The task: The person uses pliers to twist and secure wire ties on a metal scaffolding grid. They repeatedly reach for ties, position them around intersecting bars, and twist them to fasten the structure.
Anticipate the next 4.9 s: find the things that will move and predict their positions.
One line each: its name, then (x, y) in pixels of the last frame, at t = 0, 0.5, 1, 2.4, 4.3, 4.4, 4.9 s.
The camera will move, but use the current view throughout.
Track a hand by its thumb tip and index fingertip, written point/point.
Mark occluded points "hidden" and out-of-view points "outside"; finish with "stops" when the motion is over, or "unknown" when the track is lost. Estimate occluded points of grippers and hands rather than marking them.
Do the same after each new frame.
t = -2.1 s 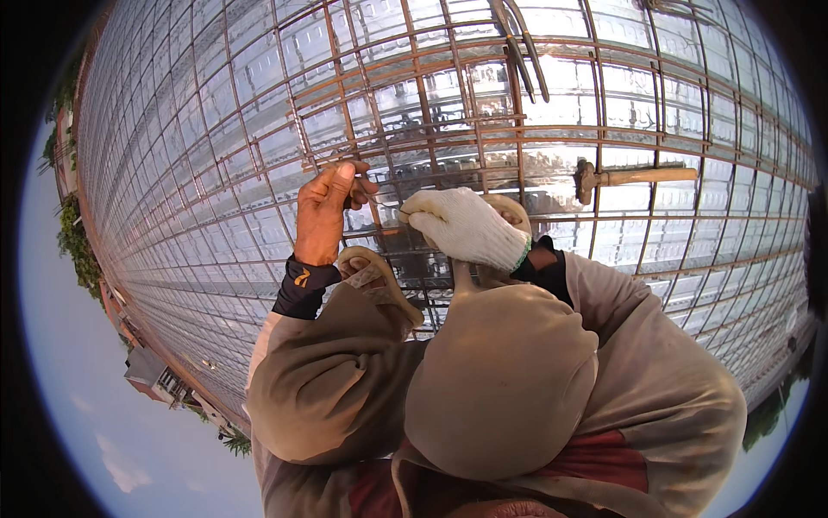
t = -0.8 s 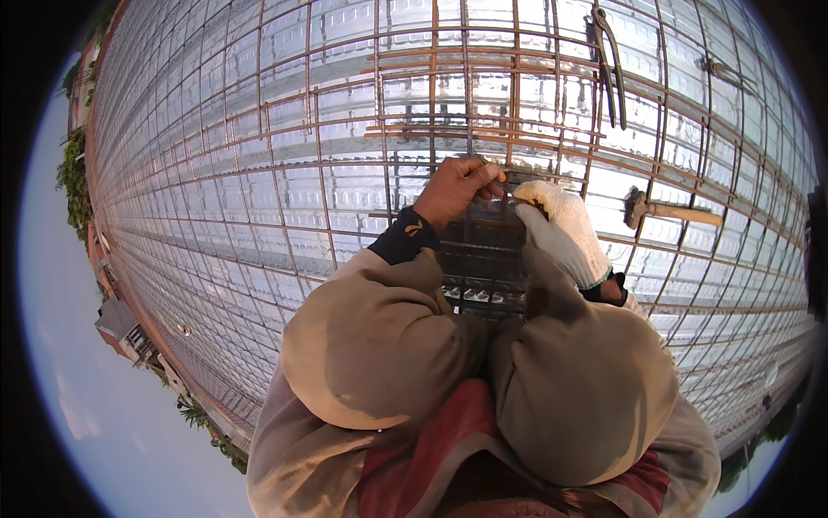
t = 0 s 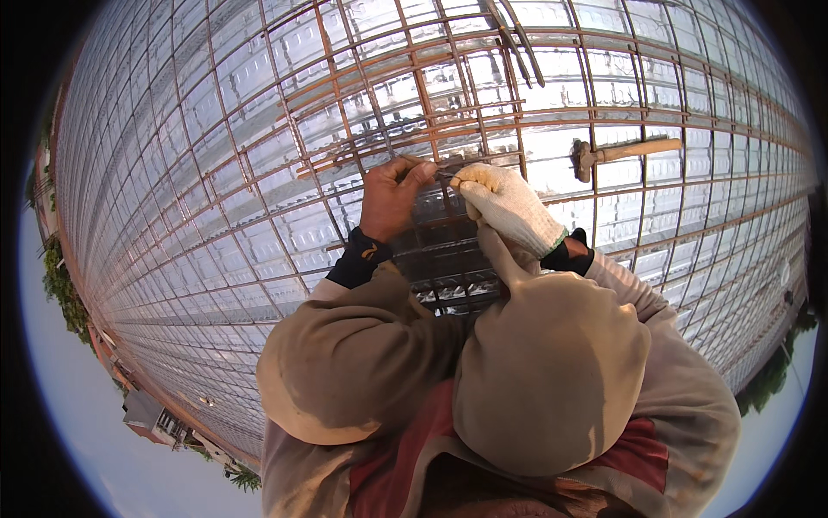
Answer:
thin metal tie wires: (445, 176) (552, 153) (547, 156) (502, 140) (509, 150) (509, 151) (548, 156)
left hand: (431, 170)/(431, 174) (437, 126)/(434, 101) (432, 142)/(435, 112) (433, 119)/(432, 116) (448, 101)/(440, 100) (447, 103)/(438, 97) (442, 126)/(439, 119)
right hand: (464, 189)/(460, 196) (574, 172)/(571, 168) (565, 168)/(564, 162) (514, 143)/(511, 144) (525, 161)/(523, 157) (525, 161)/(524, 158) (564, 161)/(560, 157)

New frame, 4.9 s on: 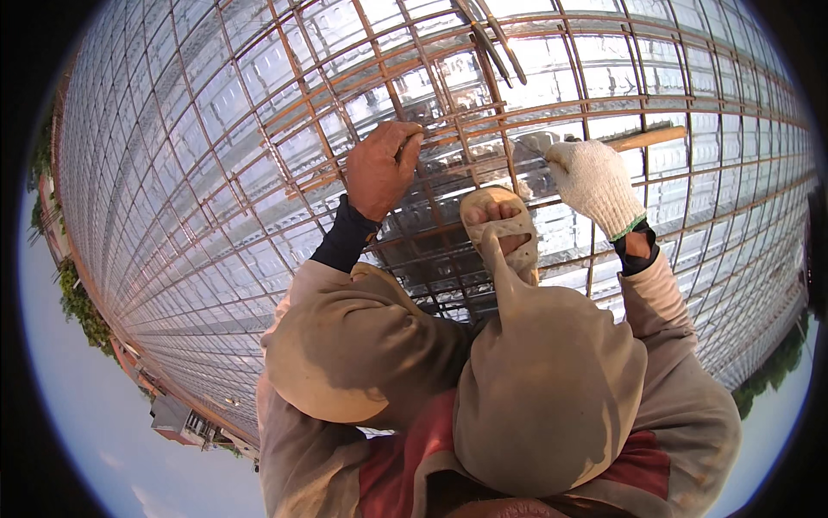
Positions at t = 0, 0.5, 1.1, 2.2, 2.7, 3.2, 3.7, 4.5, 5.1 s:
thin metal tie wires: (537, 158) (598, 182) (505, 213) (467, 188) (473, 189) (467, 194) (527, 158) (502, 136) (531, 142)
left hand: (420, 138)/(416, 131) (430, 186)/(429, 173) (429, 190)/(430, 167) (411, 178)/(410, 169) (388, 157)/(385, 130) (386, 153)/(389, 128) (385, 152)/(389, 128) (450, 143)/(436, 127) (447, 175)/(449, 153)
right hand: (554, 163)/(551, 157) (613, 176)/(611, 176) (520, 218)/(516, 216) (487, 203)/(476, 202) (490, 195)/(489, 197) (480, 201)/(482, 217) (541, 161)/(541, 157) (514, 133)/(515, 130) (539, 140)/(544, 140)

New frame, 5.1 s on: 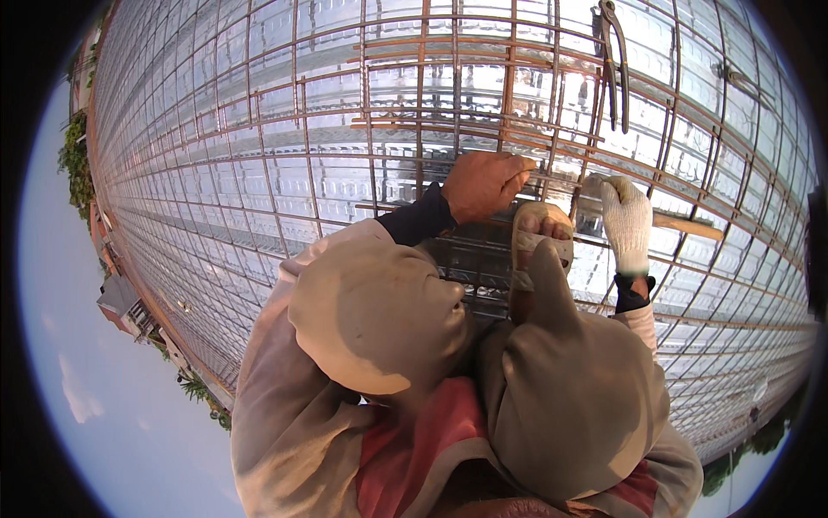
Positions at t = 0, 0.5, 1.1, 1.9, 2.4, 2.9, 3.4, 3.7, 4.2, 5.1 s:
thin metal tie wires: (598, 183) (567, 221) (534, 215) (548, 205) (503, 184) (563, 129) (552, 153) (497, 199) (508, 183) outside
left hand: (523, 176)/(533, 157) (379, 162)/(355, 141) (384, 148)/(365, 126) (422, 153)/(406, 121) (465, 188)/(483, 175) (413, 107)/(421, 102) outside outside outside outside
right hand: (607, 184)/(608, 186) (577, 225)/(572, 226) (548, 221)/(534, 217) (560, 211)/(557, 210) (521, 202)/(521, 191) (585, 157)/(584, 132) (570, 166)/(565, 150) (516, 209)/(510, 199) (529, 192)/(519, 181) outside

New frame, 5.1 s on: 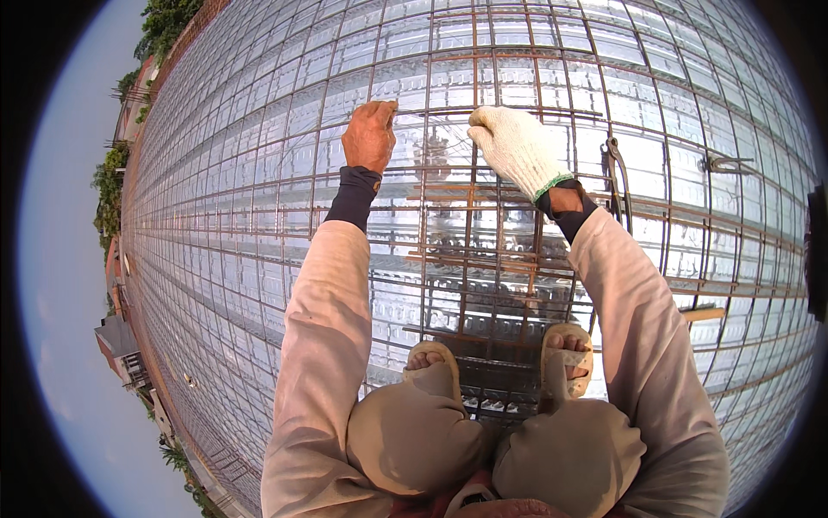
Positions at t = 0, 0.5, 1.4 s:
thin metal tie wires: (455, 128) (458, 151) (428, 170)
left hand: (388, 114)/(393, 105) (400, 123)/(393, 104) (378, 147)/(389, 142)
right hand: (472, 128)/(475, 122) (479, 154)/(486, 158) (449, 185)/(451, 183)

